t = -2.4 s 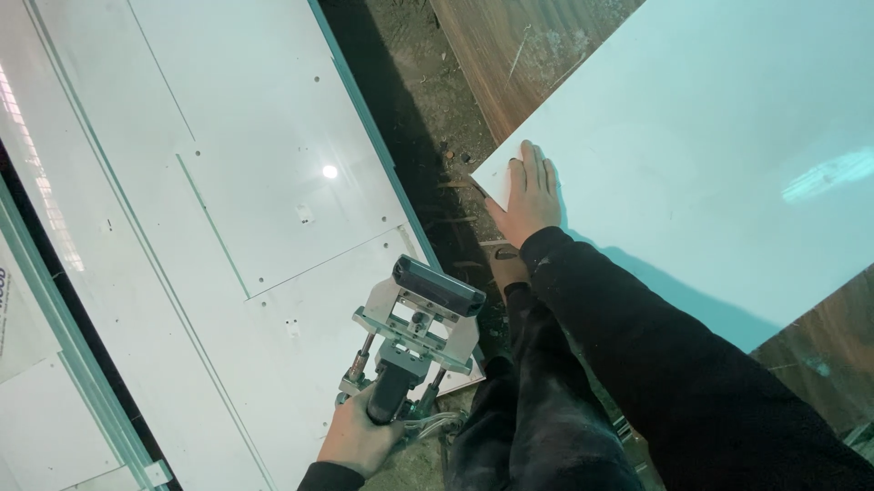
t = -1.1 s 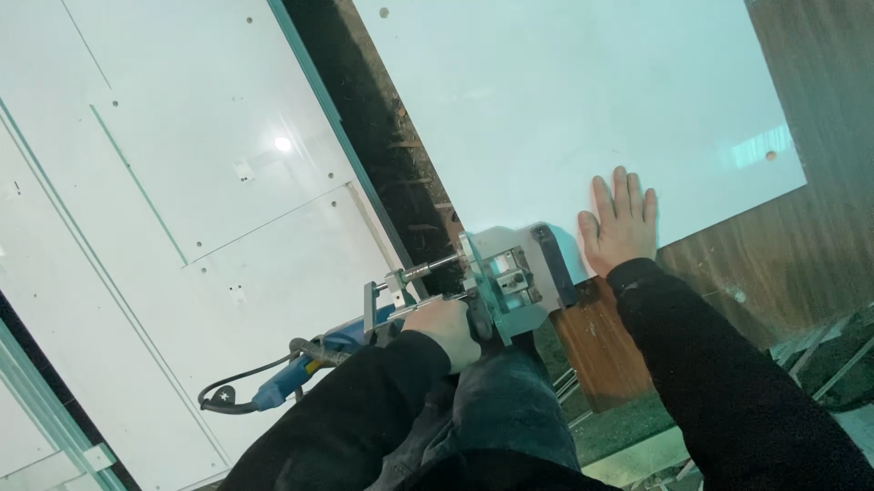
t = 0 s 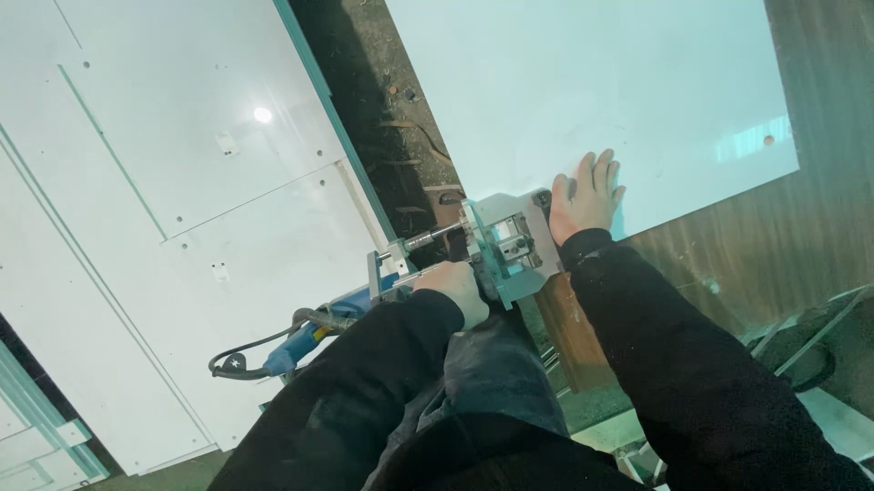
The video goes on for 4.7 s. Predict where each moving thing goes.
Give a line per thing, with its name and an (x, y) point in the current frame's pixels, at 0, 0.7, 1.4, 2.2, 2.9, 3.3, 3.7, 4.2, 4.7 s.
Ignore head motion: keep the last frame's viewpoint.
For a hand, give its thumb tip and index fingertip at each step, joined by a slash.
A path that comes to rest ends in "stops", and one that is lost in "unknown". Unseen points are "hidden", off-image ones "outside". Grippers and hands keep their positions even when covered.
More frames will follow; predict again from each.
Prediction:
blue power drill with metal boring jig: (457, 259) (459, 251) (407, 170) (408, 146) (407, 133) (373, 186) (279, 270) (299, 254) (300, 253)
white square panel with corner holes: (587, 82) (587, 82) (640, 138) (632, 126) (632, 126) (632, 126) (595, 164) (568, 178) (621, 189)
left hand: (487, 305)/(471, 300) (475, 303)/(457, 298) (424, 187)/(401, 185) (421, 161)/(406, 166) (425, 137)/(417, 147) (337, 224)/(344, 223) (274, 299)/(277, 299) (295, 279)/(285, 277) (365, 188)/(349, 172)
right hand: (560, 176)/(588, 157) (580, 187)/(601, 159) (561, 212)/(605, 169) (541, 49)/(571, 65) (527, 29)/(571, 39) (537, 126)/(577, 93) (501, 257)/(527, 200) (501, 285)/(505, 242) (636, 342)/(669, 362)

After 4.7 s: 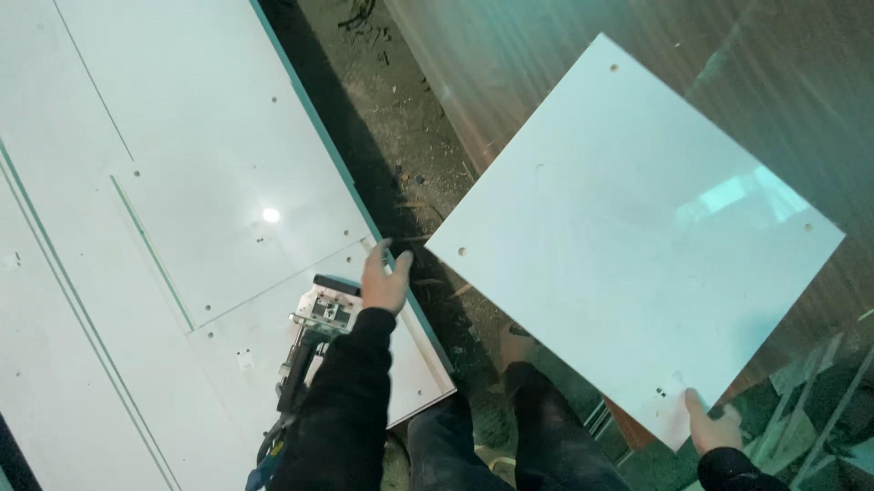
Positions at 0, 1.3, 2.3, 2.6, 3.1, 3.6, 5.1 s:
white square panel with corner holes: (635, 239) (381, 77) (150, 49) (164, 66) (204, 95) (227, 111) (244, 207)
left hand: (403, 256)/(383, 245) (183, 186)/(211, 215) (42, 128)/(66, 147) (45, 125)/(69, 148) (83, 164)/(68, 179) (103, 153)/(90, 164) (12, 301)/(49, 309)
right hand: (689, 387)/(728, 407) (546, 51)/(575, 104) outside outside/(231, 14) (265, 50)/(293, 51) (310, 88)/(314, 94) (123, 158)/(140, 156)

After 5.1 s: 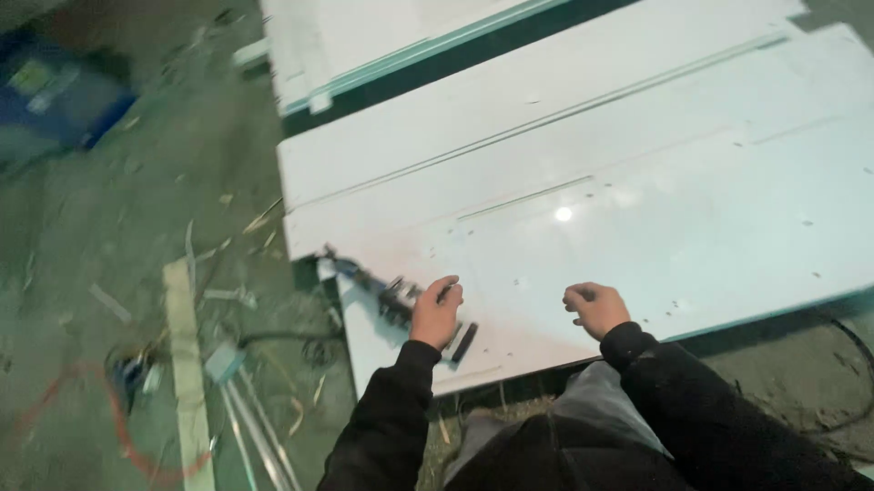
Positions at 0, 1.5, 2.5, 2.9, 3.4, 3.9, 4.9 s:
left hand: (460, 284)/(458, 277) outside/(1, 453) (25, 47)/(37, 61) outside outside outside outside
right hand: (567, 295)/(572, 294) (92, 349)/(117, 361) (101, 51)/(117, 51) outside outside (349, 49)/(357, 70) (334, 70)/(326, 88)

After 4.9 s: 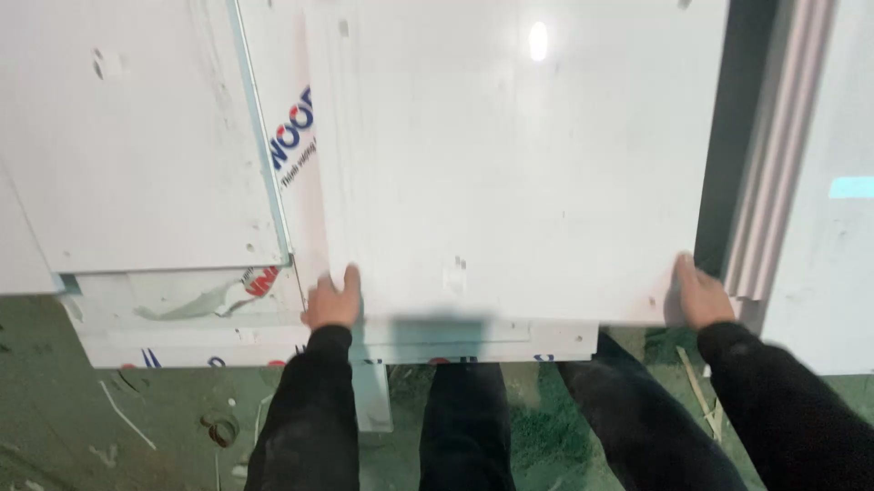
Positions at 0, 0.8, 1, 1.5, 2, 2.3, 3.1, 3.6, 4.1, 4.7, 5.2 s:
white square panel with corner holes: (519, 150) (598, 397) outside outside outside outside hidden outside hidden hidden hidden
left hand: (350, 267)/(327, 277) (320, 438)/(315, 467) outside outside outside unknown
right hand: (685, 254)/(683, 284) outside/(858, 378) outside outside outside outside outside outside unknown

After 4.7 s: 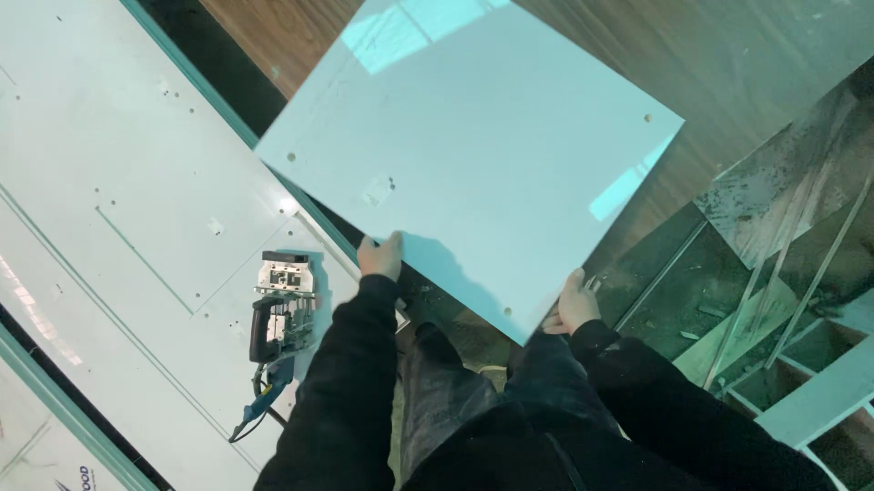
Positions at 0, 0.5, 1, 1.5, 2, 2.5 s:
blue power drill with metal boring jig: (283, 316) (283, 317) (293, 322) (388, 320) (414, 286) (409, 279)
white square panel with corner holes: (471, 153) (453, 146) (450, 186) (456, 165) (476, 141) (476, 141)
left hand: (399, 231)/(375, 231) (267, 323)/(237, 319) (281, 329)/(278, 334) (332, 366)/(337, 347) (389, 316)/(391, 303) (396, 308)/(395, 291)
right hand: (580, 267)/(566, 296) (467, 217)/(492, 191) (462, 211)/(490, 181) (471, 197)/(492, 165) (478, 193)/(498, 158) (449, 184)/(483, 169)

